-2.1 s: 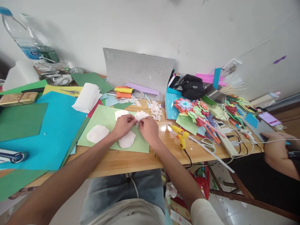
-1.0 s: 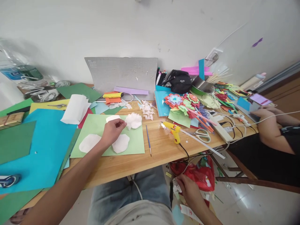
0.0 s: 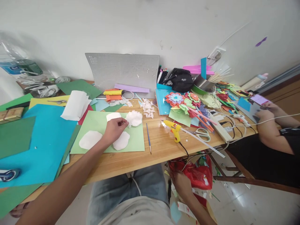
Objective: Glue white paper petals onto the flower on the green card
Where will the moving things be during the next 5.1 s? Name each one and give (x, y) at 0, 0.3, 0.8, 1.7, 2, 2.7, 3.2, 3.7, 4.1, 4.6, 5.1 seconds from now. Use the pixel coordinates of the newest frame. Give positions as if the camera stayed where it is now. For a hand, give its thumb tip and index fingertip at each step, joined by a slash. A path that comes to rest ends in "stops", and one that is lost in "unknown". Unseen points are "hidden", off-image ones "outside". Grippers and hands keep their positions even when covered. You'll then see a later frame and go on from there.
yellow hot glue gun: (174, 128) (174, 128) (175, 128) (175, 125) (151, 125) (144, 126) (143, 127) (142, 127) (142, 127) (145, 126) (172, 123)
right hand: (173, 173)/(172, 177) (181, 170)/(177, 169) (177, 139)/(181, 133) (170, 129)/(169, 128) (150, 130)/(149, 131) (144, 130)/(144, 130) (143, 130)/(143, 129) (142, 131)/(142, 127) (143, 131)/(142, 128) (144, 130)/(144, 128) (169, 126)/(170, 126)

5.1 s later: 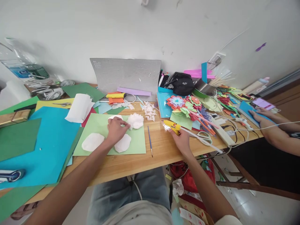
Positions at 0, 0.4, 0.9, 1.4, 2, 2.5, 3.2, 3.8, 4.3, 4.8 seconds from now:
yellow hot glue gun: (174, 126) (174, 126) (172, 129) (162, 132) (166, 131) (176, 127) stops
thin blue paintbrush: (150, 141) (150, 141) (150, 141) (150, 141) (150, 141) (150, 141) (150, 141) (150, 141) (152, 132) (154, 137)
right hand: (171, 129)/(172, 129) (170, 133)/(173, 130) (165, 146)/(164, 145) (165, 138)/(171, 135) (169, 138)/(169, 129) (176, 132)/(176, 128) (172, 136)/(176, 133) (160, 146)/(160, 144) (157, 138)/(155, 138) (149, 133)/(148, 129)

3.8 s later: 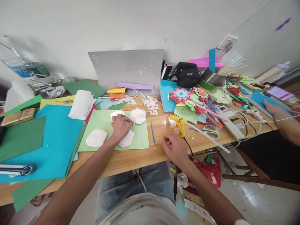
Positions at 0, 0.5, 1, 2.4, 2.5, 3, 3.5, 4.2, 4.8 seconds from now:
thin blue paintbrush: (153, 136) (154, 127) (156, 132) (143, 122) (143, 123) (142, 123) (155, 139) stops
small white paper petal: hidden hidden hidden hidden hidden hidden hidden (145, 102) (141, 118)
left hand: (133, 122)/(131, 124) (132, 122)/(132, 124) (132, 122)/(132, 124) (133, 122)/(132, 124) (133, 122)/(132, 124) (130, 120)/(129, 122) (138, 103)/(141, 102) (143, 102)/(143, 103) (140, 122)/(137, 124)
right hand: (163, 141)/(163, 139) (159, 133)/(158, 133) (151, 128)/(150, 124) (140, 123)/(137, 125) (140, 123)/(137, 125) (140, 123)/(137, 125) (155, 138)/(149, 132) (162, 131)/(155, 126) (143, 119)/(141, 120)

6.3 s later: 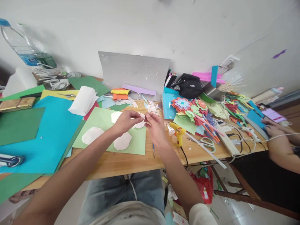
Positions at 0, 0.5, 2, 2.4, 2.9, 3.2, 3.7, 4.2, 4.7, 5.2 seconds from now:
yellow hot glue gun: (179, 131) (179, 131) (179, 131) (179, 131) (179, 131) (179, 131) (179, 131) (179, 131) (179, 131) (167, 129)
small white paper petal: (144, 117) (143, 115) (130, 118) (131, 121) (131, 122) (131, 121) (129, 121) (131, 120) (136, 118) (137, 117)
left hand: (145, 119)/(142, 121) (145, 118)/(142, 119) (132, 117)/(130, 119) (132, 120)/(131, 122) (131, 122)/(130, 122) (130, 118)/(128, 120) (129, 119)/(128, 121) (131, 121)/(130, 123) (136, 119)/(135, 122) (136, 117)/(136, 118)
right hand: (148, 115)/(146, 116) (145, 117)/(145, 119) (141, 132)/(135, 126) (141, 130)/(133, 124) (141, 129)/(134, 125) (139, 129)/(134, 126) (142, 128)/(135, 124) (165, 143)/(164, 151) (173, 135)/(176, 135) (163, 133)/(161, 134)

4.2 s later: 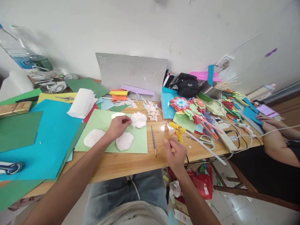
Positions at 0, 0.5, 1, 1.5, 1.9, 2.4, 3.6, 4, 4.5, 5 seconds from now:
yellow hot glue gun: (179, 129) (180, 130) (168, 129) (160, 126) (154, 125) (151, 125) (152, 124) (153, 124) (176, 126) (176, 127)
small white paper petal: (132, 121) (137, 119) (137, 117) (135, 117) (135, 118) (134, 118) (134, 118) (133, 118) (138, 121) (136, 120)
left hand: (132, 121)/(131, 124) (136, 120)/(136, 122) (137, 118)/(137, 119) (136, 118)/(136, 119) (136, 118)/(136, 120) (133, 119)/(134, 120) (132, 119)/(133, 120) (133, 118)/(133, 120) (138, 121)/(138, 123) (136, 120)/(135, 122)
right hand: (166, 142)/(166, 150) (174, 134)/(176, 134) (164, 133)/(162, 133) unknown

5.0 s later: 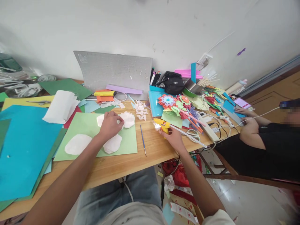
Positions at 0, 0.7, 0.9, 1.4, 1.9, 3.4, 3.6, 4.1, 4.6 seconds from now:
thin blue paintbrush: (143, 140) (143, 138) (141, 132) (147, 131) (136, 121) (133, 120) (133, 120) (138, 124) (143, 138)
left hand: (123, 122)/(122, 123) (122, 121)/(123, 122) (123, 121)/(123, 123) (123, 121)/(123, 123) (123, 121)/(123, 123) (122, 121)/(122, 122) (121, 122)/(121, 122) (121, 126)/(120, 117) (117, 120)/(117, 114)
right hand: (160, 131)/(163, 128) (142, 135)/(144, 135) (145, 136)/(145, 136) (144, 128)/(141, 128) (134, 121)/(133, 121) (131, 122)/(128, 122) (131, 121)/(129, 122) (134, 125)/(131, 125) (144, 139)/(140, 137)

